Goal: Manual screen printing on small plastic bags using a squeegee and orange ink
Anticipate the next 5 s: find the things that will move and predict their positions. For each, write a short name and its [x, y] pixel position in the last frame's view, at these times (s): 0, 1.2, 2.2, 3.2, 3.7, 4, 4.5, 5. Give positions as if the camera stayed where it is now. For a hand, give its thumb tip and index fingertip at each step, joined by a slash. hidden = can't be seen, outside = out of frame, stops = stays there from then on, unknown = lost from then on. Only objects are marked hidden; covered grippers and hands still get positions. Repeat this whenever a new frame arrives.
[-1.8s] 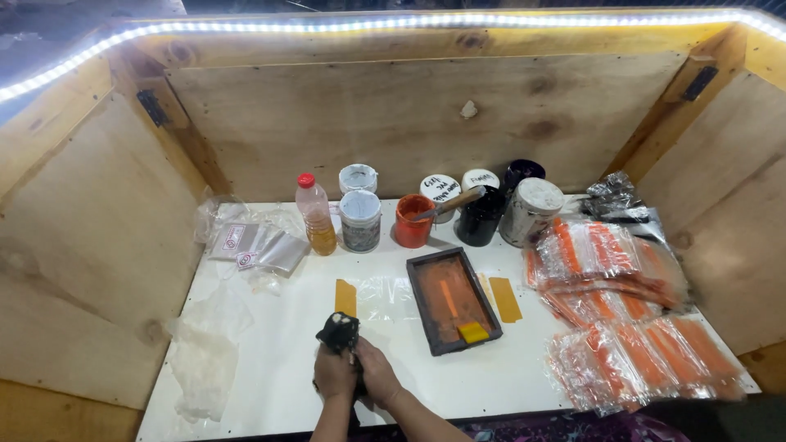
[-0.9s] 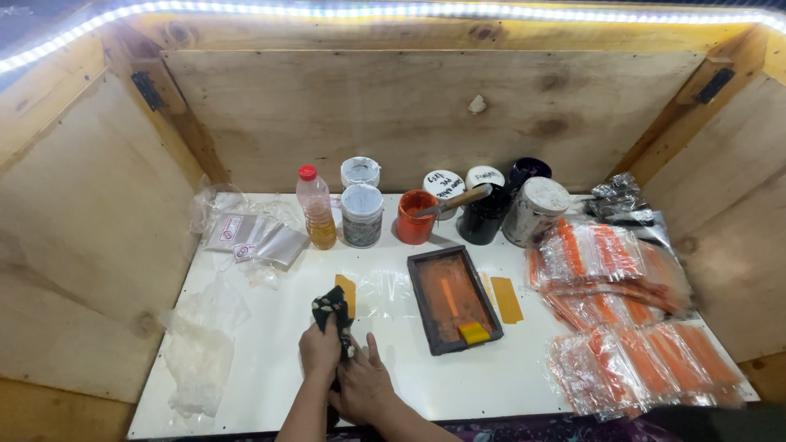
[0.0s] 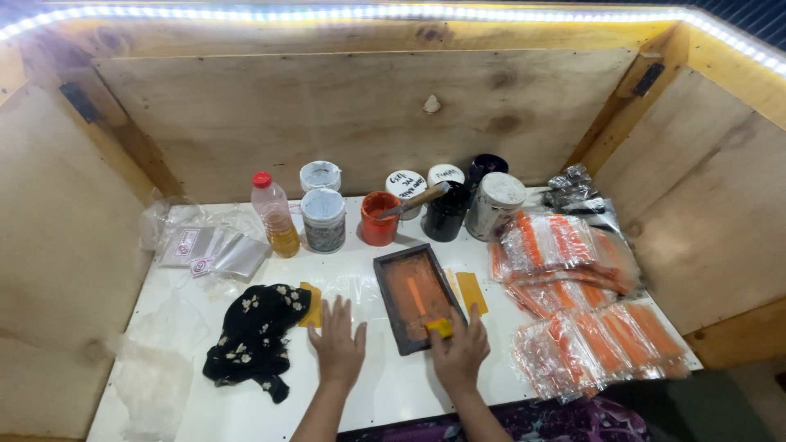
left hand: [363, 324]/[349, 300] [399, 334]/[378, 305] [397, 334]/[379, 304] [376, 336]/[361, 315] [383, 341]/[367, 322] [365, 333]/[358, 316] stops
right hand: [433, 330]/[451, 309] [438, 346]/[436, 337] [441, 346]/[438, 338] [480, 336]/[463, 312] [485, 335]/[470, 309] [473, 322]/[474, 312] [451, 326]/[450, 328] [450, 324]/[454, 341]

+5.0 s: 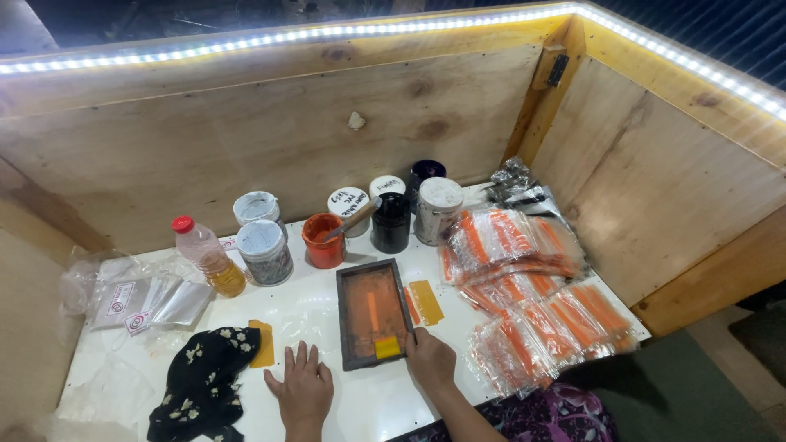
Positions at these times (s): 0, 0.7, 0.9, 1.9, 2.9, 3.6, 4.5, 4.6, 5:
wooden-handled ink spatula: [351, 221] [351, 221] [351, 221] [351, 221] [351, 221] [337, 227] [328, 231] [328, 233] [363, 228]
left hand: [321, 366]/[315, 348] [321, 366]/[315, 347] [321, 365]/[315, 347] [322, 365]/[315, 346] [361, 343]/[351, 323] [379, 353]/[344, 323] [371, 346]/[345, 323] stops
right hand: [408, 334]/[415, 351] [422, 338]/[425, 354] [420, 338]/[423, 351] [417, 338]/[423, 350] [404, 297]/[410, 282] [341, 222]/[344, 220] [326, 231]/[322, 214] [326, 238]/[320, 218] [381, 232]/[385, 221]

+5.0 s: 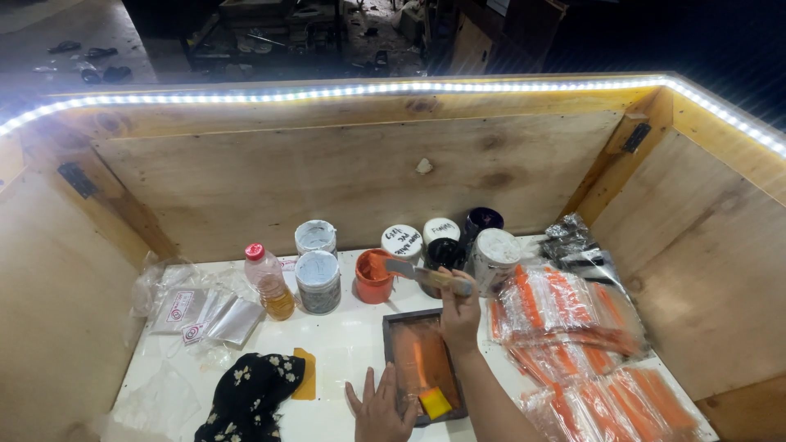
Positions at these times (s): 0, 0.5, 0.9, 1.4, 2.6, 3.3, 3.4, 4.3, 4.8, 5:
wooden-handled ink spatula: [424, 275] [420, 305] [410, 313] [409, 309] [420, 310] [465, 379] [464, 381] [468, 380] [473, 368] [471, 371]
right hand: [445, 286]/[450, 275] [447, 339]/[449, 329] [428, 354]/[432, 340] [423, 346]/[430, 329] [440, 352]/[442, 335] [494, 423]/[483, 393] [491, 422]/[481, 397] [493, 419]/[484, 392] [496, 417]/[498, 395] [491, 420]/[494, 398]

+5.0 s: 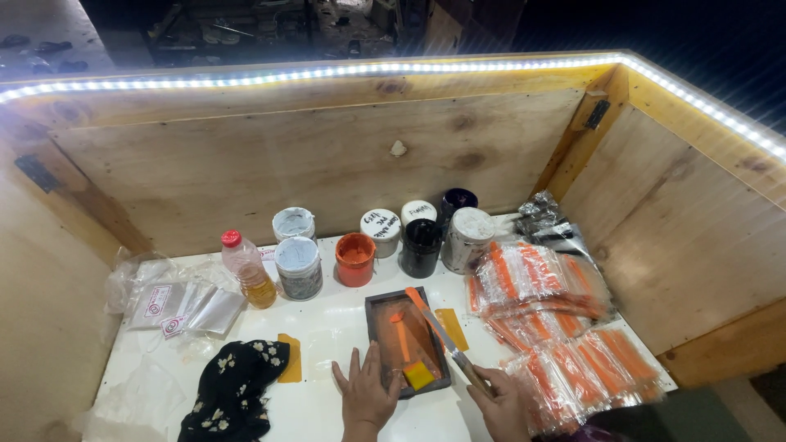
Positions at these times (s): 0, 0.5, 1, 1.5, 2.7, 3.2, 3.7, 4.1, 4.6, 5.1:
wooden-handled ink spatula: [451, 345] [401, 283] [377, 263] [372, 250] [385, 250] stops
left hand: [397, 371]/[374, 345] [399, 371]/[374, 345] [398, 372]/[374, 343] [399, 370]/[374, 345] [389, 372]/[378, 344] [384, 376]/[377, 343] [386, 375]/[378, 345] [386, 375]/[379, 344] [390, 371]/[379, 345] [384, 379]/[378, 345]
right hand: [470, 388]/[472, 367] [416, 305]/[418, 296] [388, 270]/[384, 272] [386, 237]/[377, 240] [419, 394]/[417, 383] [416, 378]/[417, 379] [423, 368]/[419, 370] [392, 375]/[418, 366] [398, 371]/[414, 362] [426, 363]/[432, 370]

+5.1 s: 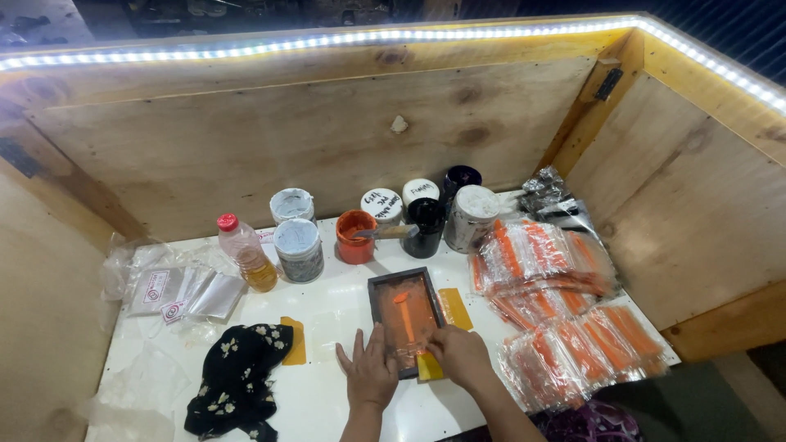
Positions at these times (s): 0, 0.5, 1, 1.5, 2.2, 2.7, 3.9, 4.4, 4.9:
yellow squeegee: [429, 365] [432, 341] [428, 330] [395, 290] [398, 305] [406, 328] [420, 350] [421, 347] [411, 353]
right hand: [430, 344]/[436, 351] [439, 338]/[434, 330] [432, 332]/[430, 325] [393, 296]/[401, 290] [406, 315]/[399, 309] [414, 341]/[411, 335] [426, 355]/[427, 351] [431, 354]/[425, 347] [426, 358]/[416, 358]

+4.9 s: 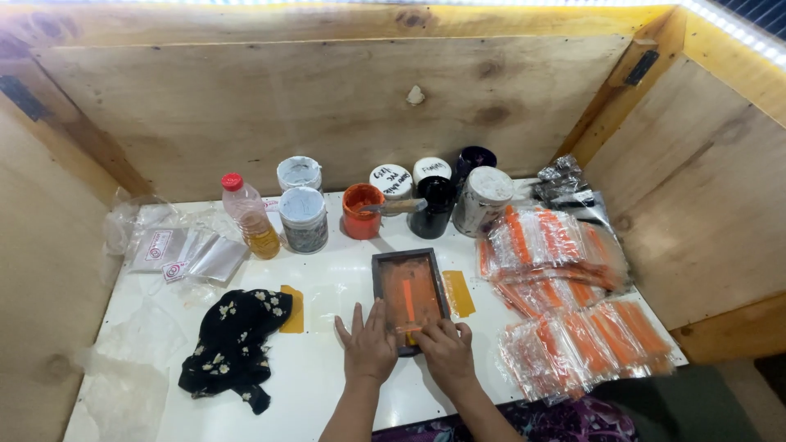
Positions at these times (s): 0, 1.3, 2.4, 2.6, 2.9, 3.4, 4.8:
yellow squeegee: [410, 331] [419, 337] [446, 311] [438, 305] [414, 279] [404, 304] [401, 309]
right hand: [425, 338]/[415, 337] [431, 344]/[419, 343] [457, 314]/[458, 302] [447, 303]/[444, 294] [418, 275]/[410, 266] [412, 314]/[407, 311] [410, 317]/[408, 318]

